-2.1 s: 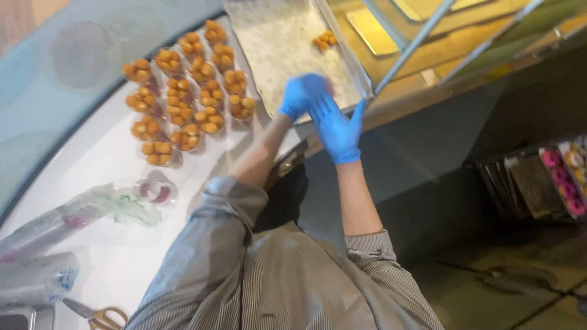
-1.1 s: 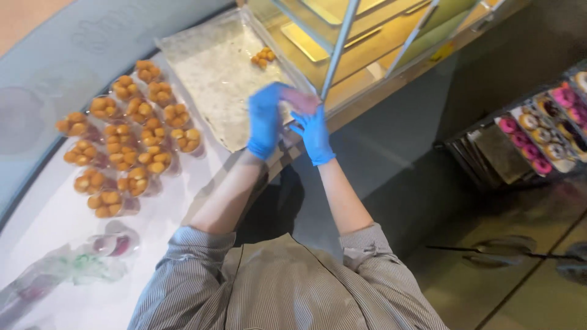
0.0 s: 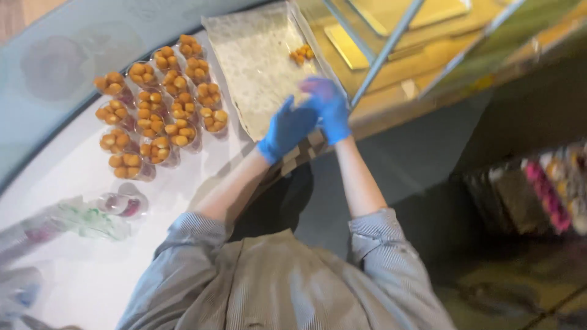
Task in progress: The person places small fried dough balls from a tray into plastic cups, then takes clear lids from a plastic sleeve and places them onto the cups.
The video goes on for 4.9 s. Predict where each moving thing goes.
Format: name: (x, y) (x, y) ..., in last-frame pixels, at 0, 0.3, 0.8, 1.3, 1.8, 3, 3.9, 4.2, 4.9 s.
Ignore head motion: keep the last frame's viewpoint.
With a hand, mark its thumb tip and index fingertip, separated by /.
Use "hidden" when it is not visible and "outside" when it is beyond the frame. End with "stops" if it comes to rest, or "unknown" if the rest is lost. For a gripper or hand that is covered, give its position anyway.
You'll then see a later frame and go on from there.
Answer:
pink cloth: (315, 88) (268, 140) (178, 214) (24, 289) stops
empty clear plastic cup with pink logo: (122, 204) (122, 204) (122, 204) (152, 184) (174, 196) outside hidden hidden hidden
green-printed plastic sleeve of cups: (50, 229) (50, 229) (50, 229) (50, 229) (50, 229) (52, 223) (30, 224) (28, 210) (29, 200)
left hand: (310, 115)/(309, 105) (297, 161)/(303, 142) (246, 211)/(239, 198) (175, 208)/(149, 202) (123, 229)/(126, 225) outside outside outside outside
right hand: (308, 95)/(305, 85) (307, 124)/(279, 124) (237, 172)/(207, 196) (175, 200)/(177, 168) (202, 204)/(205, 184) (41, 208)/(15, 211) (51, 194)/(20, 196) (75, 238)/(20, 226) (44, 206)/(36, 206)

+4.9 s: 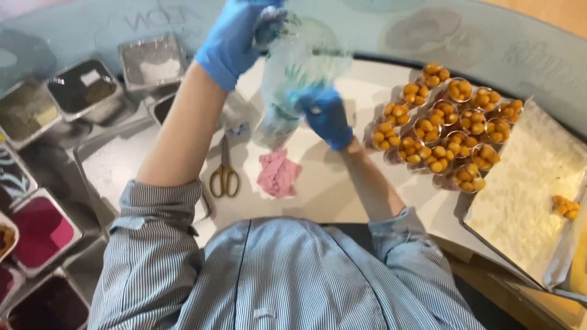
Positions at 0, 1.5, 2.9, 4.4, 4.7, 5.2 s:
green-printed plastic sleeve of cups: (289, 82) (297, 120) (371, 214) hidden hidden hidden
left hand: (271, 19)/(284, 8) (307, 118)/(304, 104) (381, 212)/(385, 208) (285, 250)/(278, 238) (238, 265)/(221, 258) outside
right hand: (298, 101)/(296, 96) (294, 146)/(299, 126) (370, 223)/(383, 196) (416, 232)/(423, 222) (388, 250)/(389, 245) (308, 256)/(300, 253)

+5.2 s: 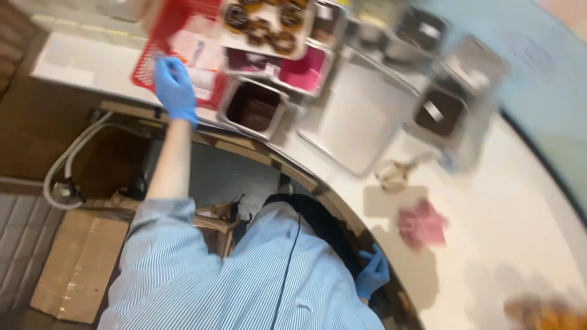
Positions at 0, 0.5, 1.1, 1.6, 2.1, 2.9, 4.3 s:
small clear plastic bag with blue print: hidden (146, 96) (308, 118) (444, 265) outside (429, 294) (434, 304)
stack of clear dome lids: hidden (148, 98) (305, 121) (427, 266) outside (427, 289) (433, 301)
left hand: (181, 66)/(179, 68) (165, 99)/(133, 92) (299, 147)/(295, 97) (445, 263)/(458, 263) outside (420, 288)/(440, 286) (436, 294)/(437, 293)
right hand: (383, 259)/(379, 251) (346, 188)/(349, 179) (342, 162)/(357, 141) (453, 273)/(463, 267) outside (429, 298)/(432, 300) (443, 321)/(454, 317)

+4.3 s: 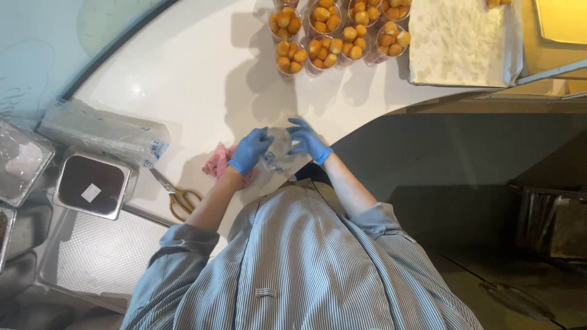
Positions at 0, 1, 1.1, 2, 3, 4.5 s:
small clear plastic bag with blue print: (278, 154) (242, 118) stops
stack of clear dome lids: (278, 144) (291, 139) (298, 138) (274, 106) (213, 110) (226, 77)
clear dome lid: hidden hidden hidden (377, 60) outside outside
left hand: (270, 144)/(270, 143) (303, 150)/(286, 120) (305, 154)/(293, 120) (282, 115)/(281, 96) (205, 116)/(204, 92) (233, 73)/(223, 58)
right hand: (291, 136)/(286, 120) (291, 155)/(319, 133) (292, 167)/(328, 136) (362, 64)/(368, 29) outside (292, 2)/outside

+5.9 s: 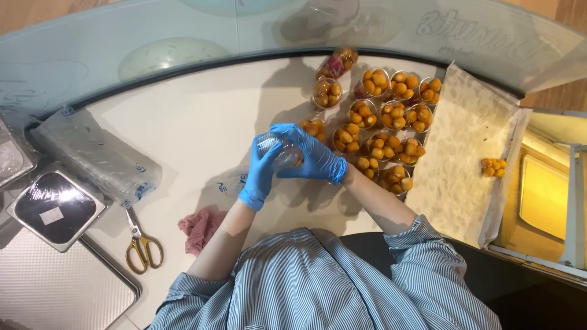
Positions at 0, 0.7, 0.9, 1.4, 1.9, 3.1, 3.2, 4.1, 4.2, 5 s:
stack of clear dome lids: (275, 152) (245, 147) (243, 145) (245, 148) (240, 152) (240, 153) (240, 153) (251, 149) stops
cup of fried dough balls: (338, 63) (350, 87) (338, 74) (339, 52) stops
cup of fried dough balls: (327, 93) (327, 93) (327, 93) (327, 93) (322, 81) (322, 73) stops
cup of fried dough balls: (312, 129) (312, 129) (312, 129) (312, 129) (312, 129) (312, 123) (311, 120) (308, 113) (309, 113) (320, 114)
clear dome lid: (327, 92) (327, 92) (327, 92) (327, 92) (321, 78) (322, 72) stops
left hand: (277, 146)/(275, 134) (236, 147)/(244, 135) (240, 146)/(245, 133) (237, 150)/(239, 132) (233, 156)/(232, 136) (229, 149)/(237, 139) (233, 148)/(235, 137) (247, 151)/(248, 136) (251, 152)/(246, 136) (248, 142)/(246, 137)
right hand: (280, 171)/(276, 127) (340, 68)/(351, 58) (339, 57)/(352, 52) (329, 59)/(338, 31) (316, 95)/(318, 65) (321, 139)/(299, 115) (315, 135)/(300, 111) (298, 119)/(301, 109) (298, 119)/(301, 106) (308, 166)/(297, 141)

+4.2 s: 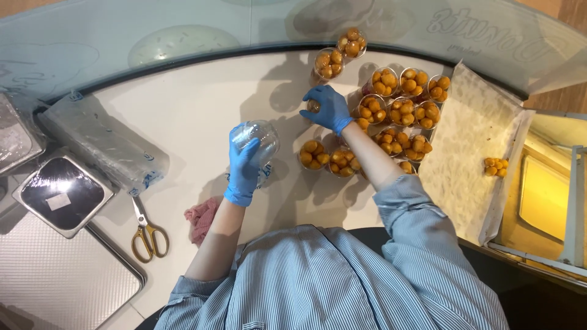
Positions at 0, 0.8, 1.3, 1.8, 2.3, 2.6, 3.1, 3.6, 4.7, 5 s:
stack of clear dome lids: (256, 141) (255, 143) (256, 144) (260, 145) (286, 152) (252, 148) (245, 145) (253, 143) (290, 148) (257, 151)
cup of fried dough balls: (315, 105) (330, 107) stops
cup of fried dough balls: (314, 154) (311, 149) (302, 147) (303, 148) (309, 148) (315, 148) stops
clear dome lid: (315, 105) (330, 106) stops
clear dome lid: hidden hidden hidden hidden (312, 156) (392, 76) (381, 79) (380, 74) stops
clear dome lid: hidden hidden hidden hidden hidden hidden hidden hidden (351, 136) (368, 108)
left hand: (254, 142)/(250, 126) (251, 132)/(249, 126) (253, 136)/(251, 129) (258, 138)/(255, 129) (289, 153)/(288, 143) (247, 138)/(251, 131) (239, 137)/(239, 127) (249, 139)/(245, 127) (275, 139)/(287, 133) (241, 139)/(254, 136)
right hand: (302, 111)/(306, 98) (310, 159)/(300, 133) (298, 155)/(296, 137) (294, 148)/(299, 138) (295, 170)/(301, 127) (384, 91)/(381, 60) (376, 99)/(367, 69) (362, 75)/(370, 68) (334, 152)/(335, 116) (370, 126)/(360, 92)

